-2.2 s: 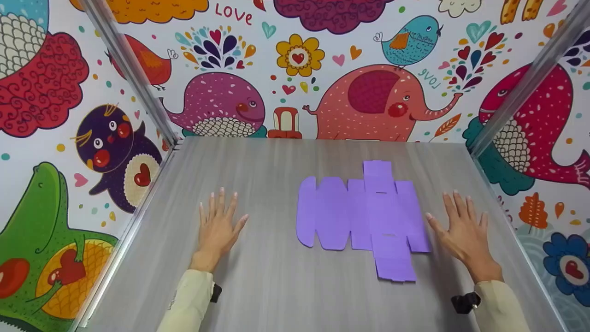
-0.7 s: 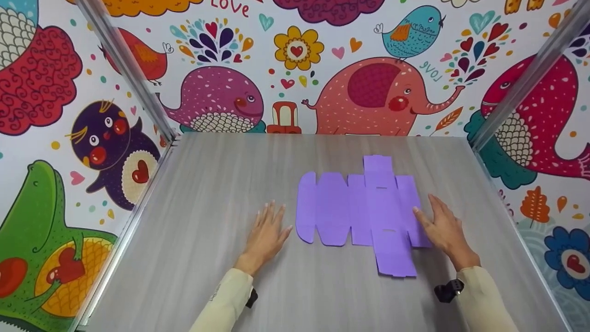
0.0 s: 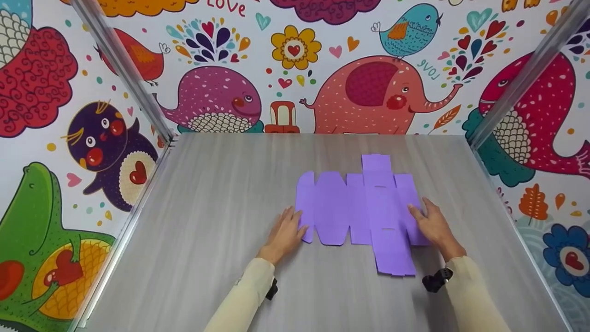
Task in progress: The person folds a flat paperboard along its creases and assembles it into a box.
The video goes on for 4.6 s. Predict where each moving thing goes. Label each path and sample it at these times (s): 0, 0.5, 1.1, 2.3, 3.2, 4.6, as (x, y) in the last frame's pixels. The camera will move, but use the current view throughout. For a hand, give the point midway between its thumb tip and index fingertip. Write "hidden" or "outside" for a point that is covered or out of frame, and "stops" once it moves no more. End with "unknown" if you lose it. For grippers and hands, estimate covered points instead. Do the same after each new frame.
purple paperboard box blank: (360, 210) (360, 210) (360, 210) (359, 207) (356, 199) (341, 199)
left hand: (304, 223) (308, 223) (306, 227) (312, 236) (318, 240) (336, 232)
right hand: (417, 205) (420, 213) (422, 222) (419, 203) (406, 169) (367, 153)

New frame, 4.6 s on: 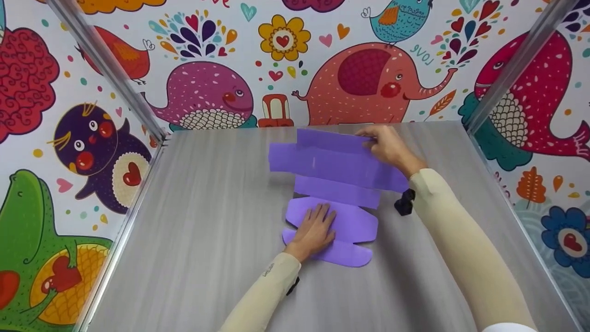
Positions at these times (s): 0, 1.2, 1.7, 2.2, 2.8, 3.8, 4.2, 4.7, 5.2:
left hand: (334, 225) (336, 223) (335, 223) (335, 220) (334, 215) (334, 217) (334, 219) (326, 218) (311, 208)
right hand: (362, 143) (352, 155) (352, 158) (350, 167) (348, 168) (340, 174) (341, 180) stops

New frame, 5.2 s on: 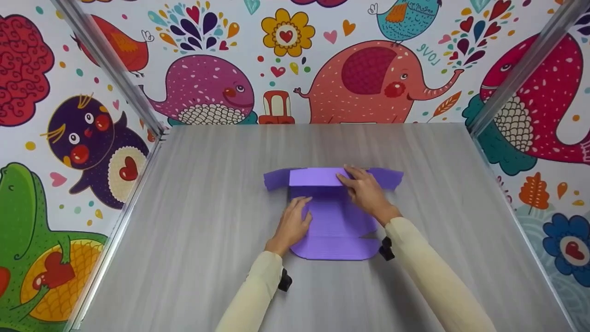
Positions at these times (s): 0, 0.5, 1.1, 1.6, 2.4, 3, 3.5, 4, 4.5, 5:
left hand: (310, 209) (299, 196) (304, 186) (305, 188) (309, 190) (311, 189) (312, 191) (309, 192) (310, 193) (305, 195)

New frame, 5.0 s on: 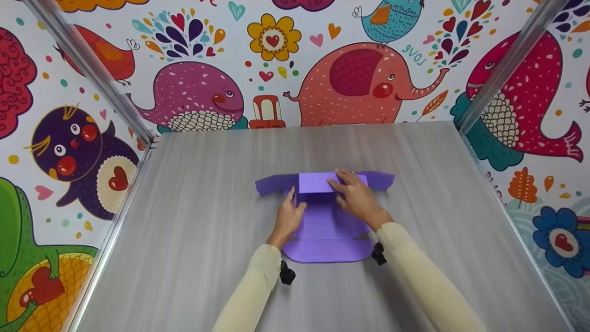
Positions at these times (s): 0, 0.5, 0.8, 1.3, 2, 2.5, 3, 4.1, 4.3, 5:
left hand: (298, 198) (285, 201) (281, 201) (283, 200) (292, 199) (299, 201) (299, 201) (289, 200) (285, 196) (274, 184)

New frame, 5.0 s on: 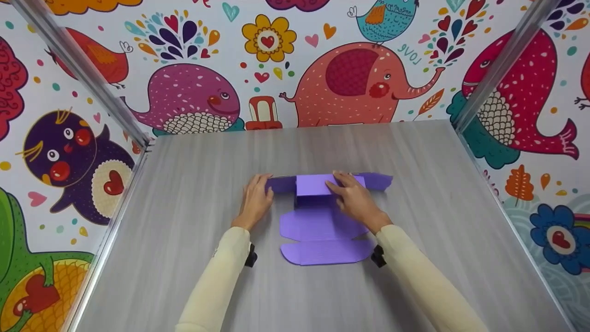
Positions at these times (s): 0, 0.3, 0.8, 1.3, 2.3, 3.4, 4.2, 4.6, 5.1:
left hand: (271, 186) (272, 186) (267, 195) (271, 199) (285, 202) (294, 204) (293, 208) (298, 208) (302, 197)

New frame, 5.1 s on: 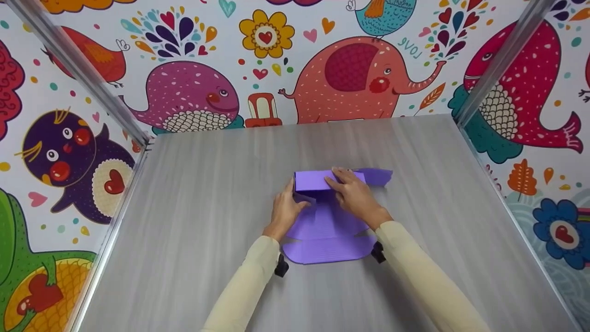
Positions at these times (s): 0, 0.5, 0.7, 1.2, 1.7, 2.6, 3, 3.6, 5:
left hand: (302, 194) (299, 192) (297, 192) (296, 192) (295, 193) (295, 190) (298, 185) (311, 174) (318, 179)

